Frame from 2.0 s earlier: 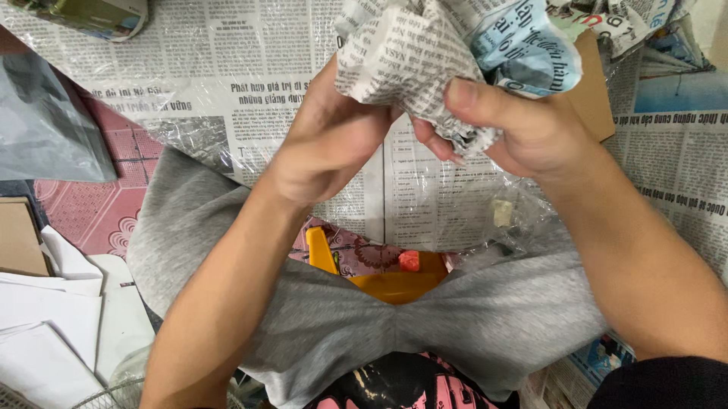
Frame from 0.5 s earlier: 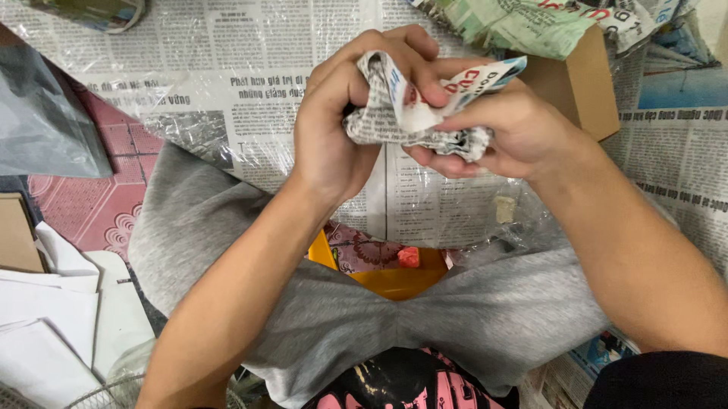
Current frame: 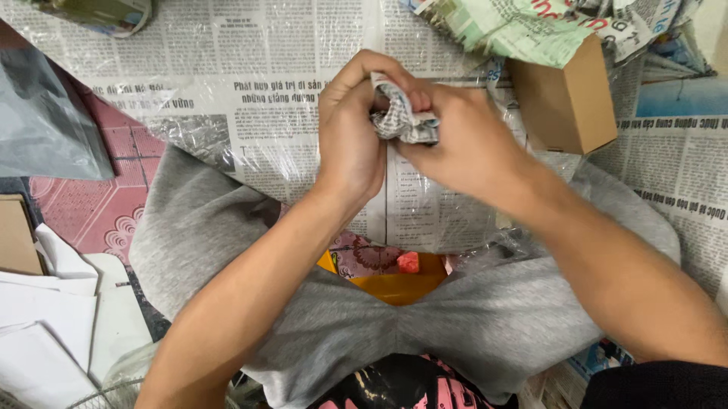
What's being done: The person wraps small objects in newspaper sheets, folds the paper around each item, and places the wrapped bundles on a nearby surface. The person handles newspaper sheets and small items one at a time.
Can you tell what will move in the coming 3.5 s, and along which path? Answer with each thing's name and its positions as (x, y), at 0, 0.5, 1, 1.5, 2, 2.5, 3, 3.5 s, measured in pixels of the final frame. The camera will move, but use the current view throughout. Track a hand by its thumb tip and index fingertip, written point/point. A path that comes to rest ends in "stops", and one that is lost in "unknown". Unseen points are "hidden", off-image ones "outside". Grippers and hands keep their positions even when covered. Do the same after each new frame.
small newspaper-wrapped bundle: (400, 114) (397, 142) (388, 111) (387, 106) (373, 103) (408, 85) (403, 108) (405, 88)
left hand: (383, 93)/(402, 76) (394, 47)/(408, 117) (394, 27)/(383, 62) (440, 77)/(425, 69) (397, 18)/(399, 75) (377, 85)/(447, 23) (388, 72)/(429, 74) (415, 48)/(403, 24)
right hand: (400, 145)/(399, 103) (382, 192)/(397, 173) (376, 154)/(381, 113) (379, 167)/(389, 111) (364, 169)/(375, 149) (377, 123)/(390, 61) (370, 156)/(393, 152) (382, 160)/(389, 155)

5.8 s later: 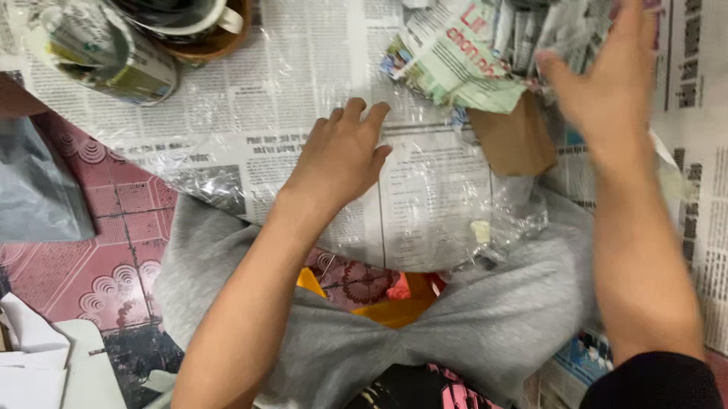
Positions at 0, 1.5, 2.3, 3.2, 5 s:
black-and-white newspaper sheet with blue label: hidden hidden (448, 104) (426, 100) (345, 162)
left hand: (384, 152)/(380, 107) (420, 137)/(414, 90) (420, 111)/(426, 106) (396, 92)/(392, 93) unknown
right hand: (551, 51)/(596, 5) (563, 39)/(589, 26) (470, 78)/(501, 56) (452, 92)/(469, 49) (399, 189)/(360, 173)

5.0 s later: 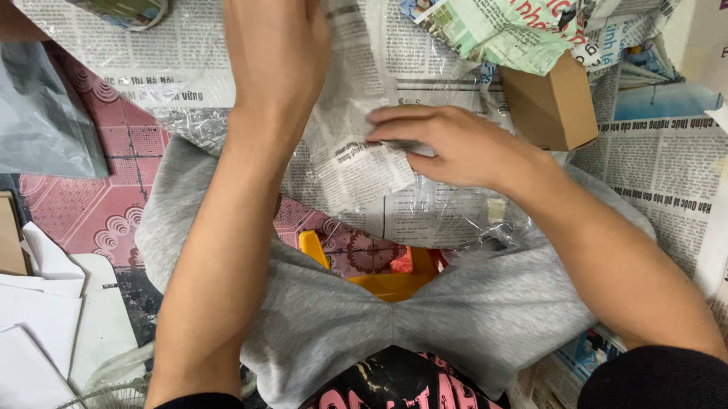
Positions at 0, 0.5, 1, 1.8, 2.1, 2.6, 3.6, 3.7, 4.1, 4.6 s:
black-and-white newspaper sheet with blue label: (353, 119) (342, 113) (338, 106) (342, 124) (314, 57) stops
green-printed newspaper sheet: (495, 28) (495, 28) (520, 35) (436, 74) (442, 86) (434, 96) (424, 104) (425, 101) (431, 99) (438, 100)
right hand: (410, 157)/(369, 134) (513, 60)/(519, 24) outside (425, 137)/(438, 97) (464, 89)/(505, 49) (474, 48)/(473, 43) (463, 65)/(489, 14) (460, 47)/(487, 2) (474, 25)/(480, 8) (514, 21)/(537, 16)

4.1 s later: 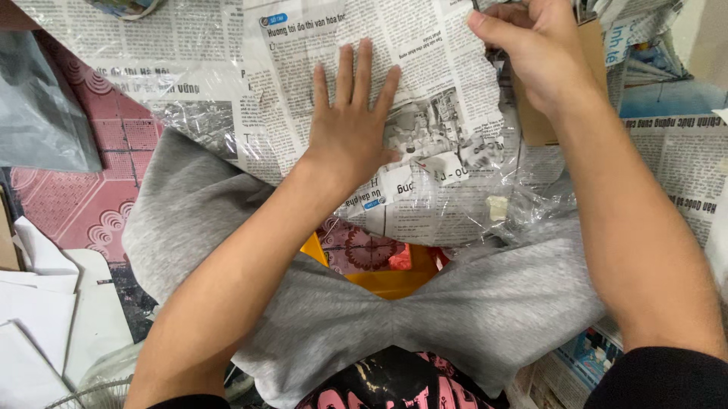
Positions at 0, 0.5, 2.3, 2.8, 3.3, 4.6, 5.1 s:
green-printed newspaper sheet: (430, 97) (437, 98) (411, 83) stops
newspaper piece with red masthead letters: hidden hidden (362, 112) (353, 123) (311, 138) (307, 153) (321, 158)
left hand: (401, 158)/(394, 66) (414, 102)/(406, 46) unknown
right hand: (475, 21)/(481, 4) (516, 17)/(539, 12) (426, 164)/(414, 161) (429, 180)/(415, 171) (379, 213)/(366, 205) (331, 56)/(329, 37) unknown

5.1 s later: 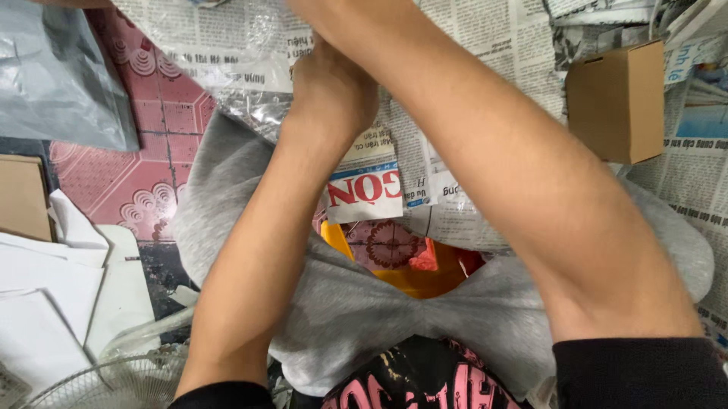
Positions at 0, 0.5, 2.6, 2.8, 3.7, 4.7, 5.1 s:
black-and-white newspaper sheet with blue label: (348, 141) (348, 141) (348, 141) (348, 141) (380, 112) hidden hidden
green-printed newspaper sheet: (489, 51) (489, 51) (489, 51) (489, 51) (464, 118) (421, 129) (421, 129)
newspaper piece with red masthead letters: (362, 159) (358, 161) (364, 167) (364, 167) (372, 173) (380, 178) (380, 177)
small black ceramic dish: hidden (343, 30) (433, 142) (433, 142) (433, 142) hidden hidden
left hand: (362, 80)/(358, 38) (354, 68)/(356, 33) (354, 70)/(332, 50) (353, 107)/(320, 57) (365, 142)/(393, 110) (401, 107)/(413, 100) (402, 107)/(420, 106)

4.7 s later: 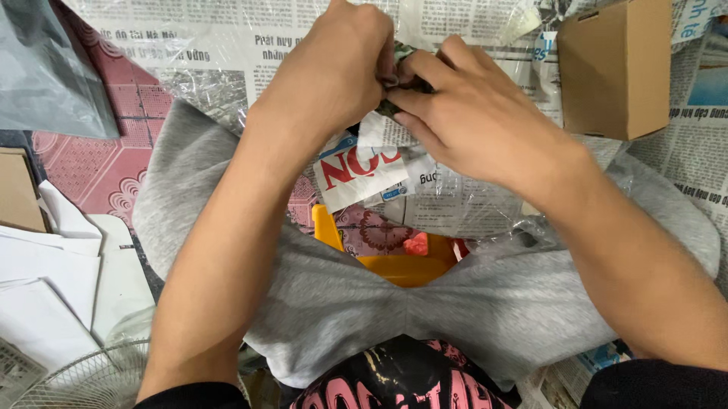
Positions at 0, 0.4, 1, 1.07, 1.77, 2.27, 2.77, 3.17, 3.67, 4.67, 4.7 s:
green-printed newspaper sheet: (398, 97) (400, 97) (408, 81) (410, 81) (455, 69) (482, 57) (479, 30) (481, 42) (465, 41) (414, 57) (414, 57)
newspaper piece with red masthead letters: (353, 153) (352, 152) (355, 154) (360, 154) (395, 138) (457, 132) (458, 135) (504, 133) (498, 105) hidden hidden
left hand: (369, 71)/(382, 63) (368, 71)/(390, 68) (365, 72)/(381, 39) (365, 80)/(378, 48) (401, 86)/(410, 37) (442, 50)/(465, 25) (450, 37)/(459, 10) outside/(453, 20) outside/(405, 26) outside outside
right hand: (401, 124)/(391, 101) (404, 100)/(408, 76) (392, 100)/(414, 42) (391, 102)/(413, 41) (443, 86)/(454, 70) (523, 6)/(518, 14) (504, 40)/(500, 30) (534, 69)/(527, 28) (525, 44)/(522, 10) (486, 82)/(475, 38) (485, 89)/(465, 44)

